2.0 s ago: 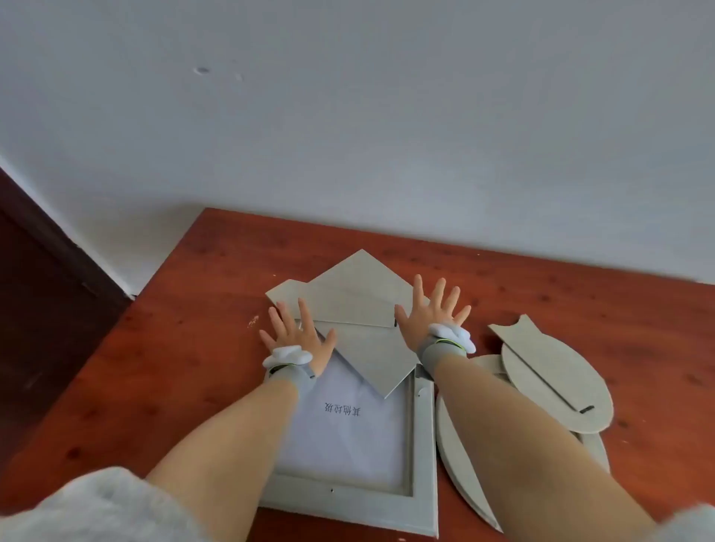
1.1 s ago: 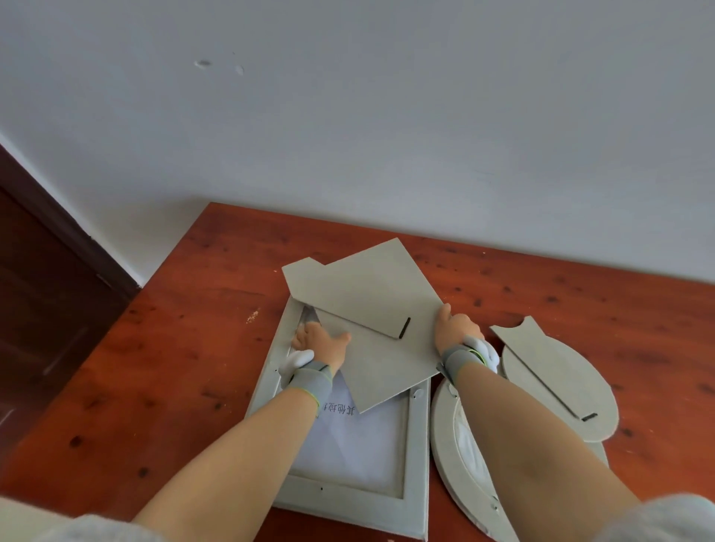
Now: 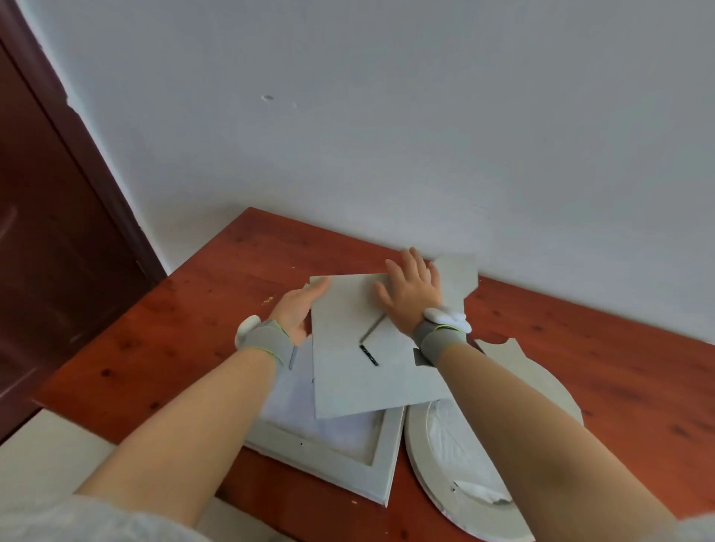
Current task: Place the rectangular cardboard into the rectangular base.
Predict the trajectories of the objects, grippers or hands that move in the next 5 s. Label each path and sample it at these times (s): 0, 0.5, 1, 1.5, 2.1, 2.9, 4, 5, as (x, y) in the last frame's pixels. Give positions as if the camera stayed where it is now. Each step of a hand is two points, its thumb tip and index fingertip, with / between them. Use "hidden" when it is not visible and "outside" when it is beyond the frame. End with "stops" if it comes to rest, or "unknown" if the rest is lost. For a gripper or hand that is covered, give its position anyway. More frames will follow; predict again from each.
rectangular cardboard backing with stand: (378, 341) (382, 382) (335, 393) (322, 389) (324, 386) (331, 374) stops
left hand: (329, 278)/(337, 291) (341, 302)/(339, 320) (313, 306)/(295, 320) (334, 304)/(318, 318) (290, 314)/(300, 294) (289, 316)/(302, 301) (328, 313)/(332, 291) (324, 311)/(333, 294)
right hand: (377, 282)/(389, 267) (405, 301)/(413, 329) (356, 339)/(381, 345) (305, 375)/(345, 370) (316, 358)/(360, 357) (325, 351)/(358, 342) (380, 310)/(389, 307) (359, 315)/(382, 309)

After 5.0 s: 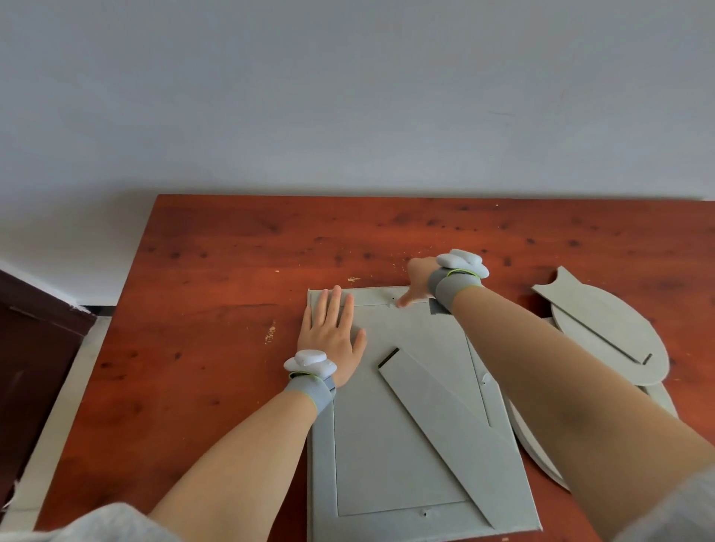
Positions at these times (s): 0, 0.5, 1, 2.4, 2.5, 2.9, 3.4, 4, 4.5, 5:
left hand: (361, 328)/(348, 290) (359, 326)/(346, 290) (379, 395)/(365, 351) (355, 445)/(344, 414) (349, 453)/(342, 419) (349, 456)/(342, 424) (348, 449)/(336, 411) (339, 427)/(287, 359) (335, 401)/(279, 352) (335, 401)/(279, 353)
right hand: (392, 305)/(416, 287) (450, 326)/(457, 297) (495, 378)/(489, 366) (460, 406)/(477, 375) (438, 448)/(453, 408) (422, 497)/(444, 437) (422, 473)/(441, 428) (384, 382)/(391, 337) (313, 380)/(331, 323) (319, 374)/(328, 321)

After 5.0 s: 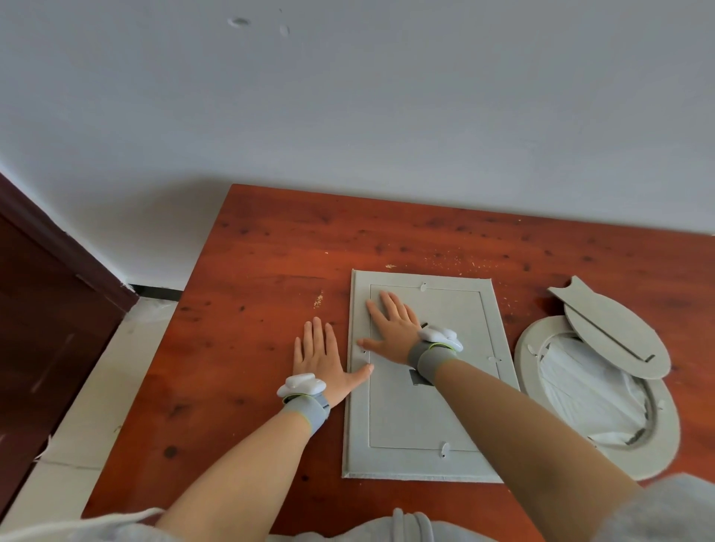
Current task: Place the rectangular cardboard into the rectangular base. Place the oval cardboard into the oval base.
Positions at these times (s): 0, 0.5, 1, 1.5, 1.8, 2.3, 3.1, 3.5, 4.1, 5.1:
oval cardboard backing with stand: (617, 334) (617, 334) (617, 334) (617, 334) (617, 334) (616, 334) (666, 384) (630, 364) (612, 410) (592, 387)
left hand: (369, 361)/(325, 317) (369, 361)/(325, 317) (369, 343)/(340, 314) (380, 337)/(344, 310) (496, 307)/(472, 283) (566, 328)/(579, 335) (588, 301)/(612, 334) (592, 351)/(597, 344) (549, 369)/(535, 341) (556, 390)/(537, 355)
right hand: (358, 337)/(367, 297) (370, 353)/(368, 297) (472, 333)/(484, 302) (499, 330)/(508, 307) (595, 316)/(602, 295) (644, 352)/(653, 345) (673, 324)/(666, 330) (640, 328)/(647, 322) (587, 385)/(600, 363) (562, 365)/(582, 350)

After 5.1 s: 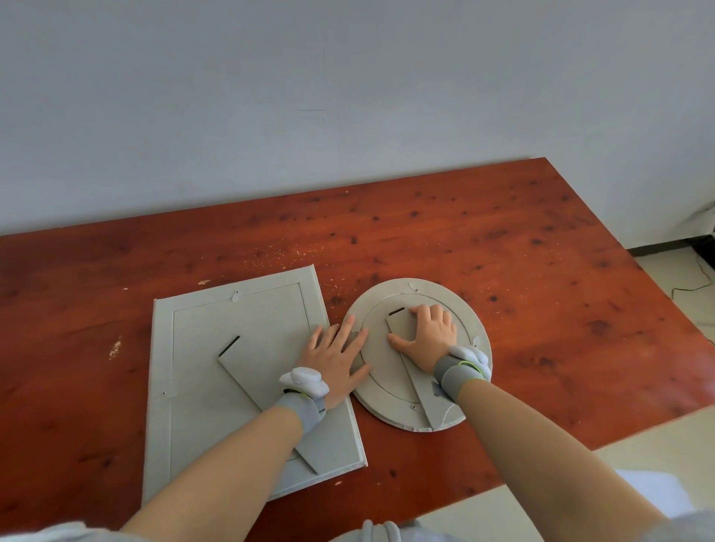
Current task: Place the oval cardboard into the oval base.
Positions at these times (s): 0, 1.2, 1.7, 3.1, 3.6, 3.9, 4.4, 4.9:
left hand: (370, 366)/(366, 330) (384, 332)/(374, 295) (384, 333)/(373, 295) (402, 373)/(384, 328) (401, 382)/(378, 354) (399, 390)/(373, 374) (383, 404)/(379, 386) (381, 406)/(382, 414)
right hand: (388, 333)/(411, 310) (418, 285)/(431, 289) (413, 285)/(431, 289) (480, 343)/(485, 333) (475, 341)/(483, 334) (467, 341)/(482, 334) (429, 361)/(440, 342) (427, 377)/(441, 337)

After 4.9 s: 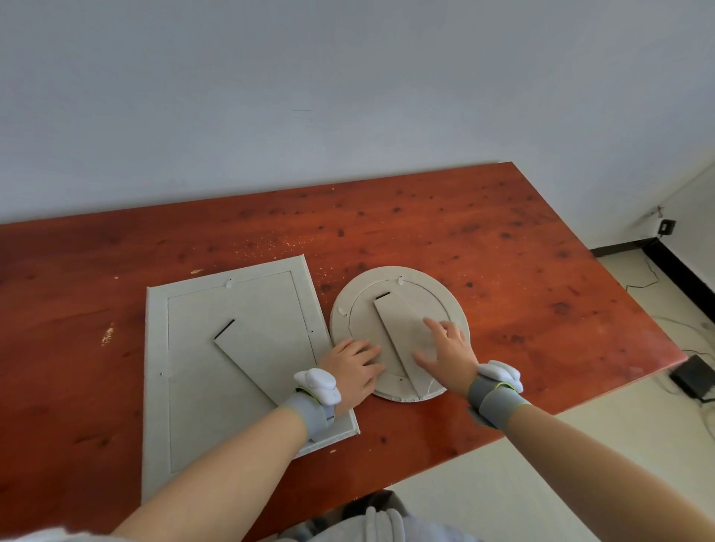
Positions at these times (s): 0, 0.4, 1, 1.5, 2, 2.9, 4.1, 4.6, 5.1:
left hand: (371, 379)/(371, 389) (416, 335)/(376, 353) (412, 333)/(369, 351) (411, 333)/(370, 351) (411, 333)/(369, 351) (337, 362)/(351, 346) (338, 346)/(351, 321) (338, 346)/(350, 321) (322, 429)/(307, 385)
right hand: (412, 352)/(424, 317) (457, 296)/(443, 300) (403, 388)/(421, 356) (403, 381)/(421, 364) (410, 366)/(423, 359) (375, 306)/(375, 314) (349, 310)/(375, 309) (341, 323)/(377, 312) (367, 309)/(371, 305)

